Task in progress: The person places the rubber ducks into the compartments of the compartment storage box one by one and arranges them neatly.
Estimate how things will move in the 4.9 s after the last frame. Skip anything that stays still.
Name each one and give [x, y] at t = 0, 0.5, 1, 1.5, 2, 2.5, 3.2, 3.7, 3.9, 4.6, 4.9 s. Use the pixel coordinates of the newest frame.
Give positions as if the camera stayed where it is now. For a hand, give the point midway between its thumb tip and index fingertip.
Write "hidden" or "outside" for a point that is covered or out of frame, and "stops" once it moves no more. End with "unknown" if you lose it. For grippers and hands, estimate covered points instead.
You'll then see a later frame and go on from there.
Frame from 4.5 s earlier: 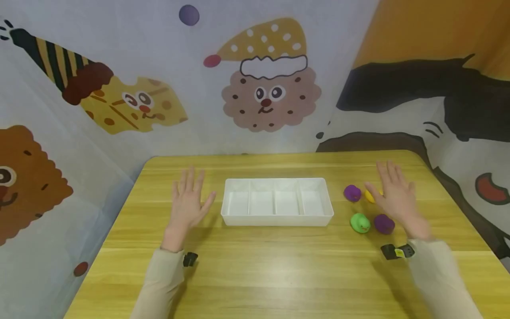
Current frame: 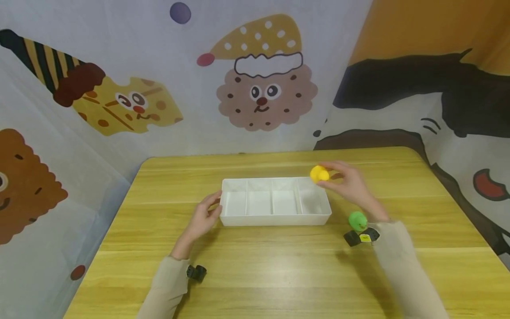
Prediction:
yellow rubber duck: [320, 175] [301, 173] [282, 174] [257, 177] [239, 186] [235, 194] [232, 202] stops
right hand: [321, 174] [302, 173] [282, 173] [256, 176] [236, 187] [232, 196] [231, 206] [230, 206] [230, 207] [227, 201] [232, 196]

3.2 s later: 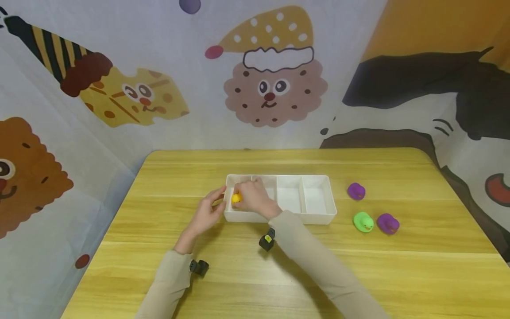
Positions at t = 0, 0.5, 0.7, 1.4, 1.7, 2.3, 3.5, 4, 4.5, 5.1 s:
right hand: [235, 202] [234, 203] [234, 203] [232, 197] [237, 193] [254, 187] [316, 175] [345, 175] [360, 177] [359, 184]

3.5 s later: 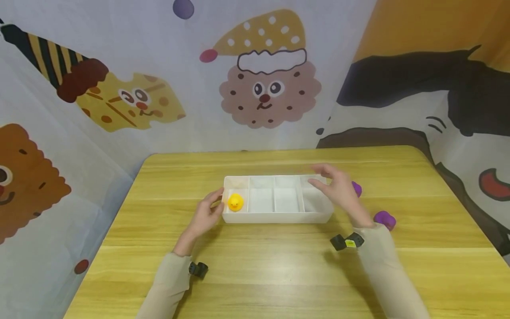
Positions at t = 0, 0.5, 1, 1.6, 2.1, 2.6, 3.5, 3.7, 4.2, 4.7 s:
purple rubber duck: [356, 190] [356, 190] [356, 190] [352, 190] [352, 190] [352, 190] [350, 185] [347, 182] [333, 179] [318, 176]
right hand: [312, 174] [341, 174] [355, 175] [355, 182] [354, 185] [354, 184] [353, 180] [349, 178] [336, 175] [319, 174]

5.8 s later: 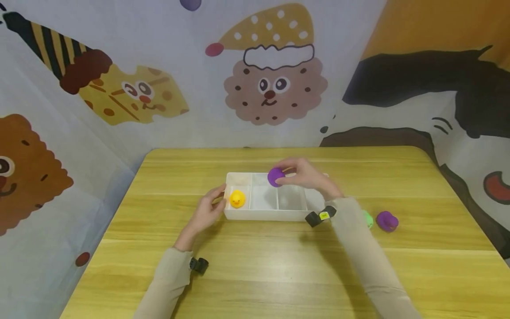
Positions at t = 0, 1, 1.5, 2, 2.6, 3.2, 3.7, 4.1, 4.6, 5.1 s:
purple rubber duck: [276, 177] [262, 191] [260, 195] stops
right hand: [276, 176] [258, 194] [258, 199] [260, 199] [254, 192] [267, 175] [284, 173] [301, 172] [324, 175] [344, 185]

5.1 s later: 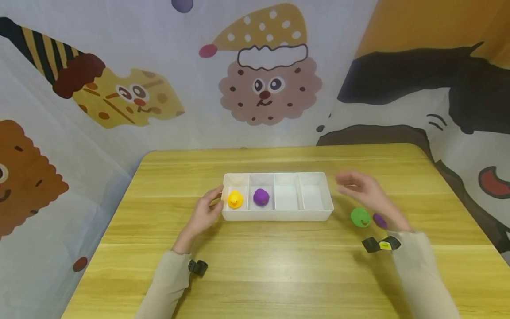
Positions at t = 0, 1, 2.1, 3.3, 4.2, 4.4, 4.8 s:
green rubber duck: [360, 217] [360, 217] [357, 218] [348, 192] [309, 185] [302, 185] [288, 190]
right hand: [340, 184] [359, 208] [357, 215] [349, 189] [308, 184] [301, 184] [286, 189]

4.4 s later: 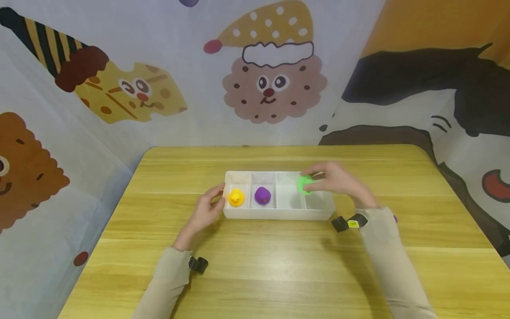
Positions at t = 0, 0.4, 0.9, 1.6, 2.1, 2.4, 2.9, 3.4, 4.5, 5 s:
green rubber duck: [305, 184] [291, 188] [286, 196] stops
right hand: [304, 183] [289, 188] [282, 198] [281, 199] [279, 191] [288, 184] [308, 180] [330, 181] [377, 194] [392, 208]

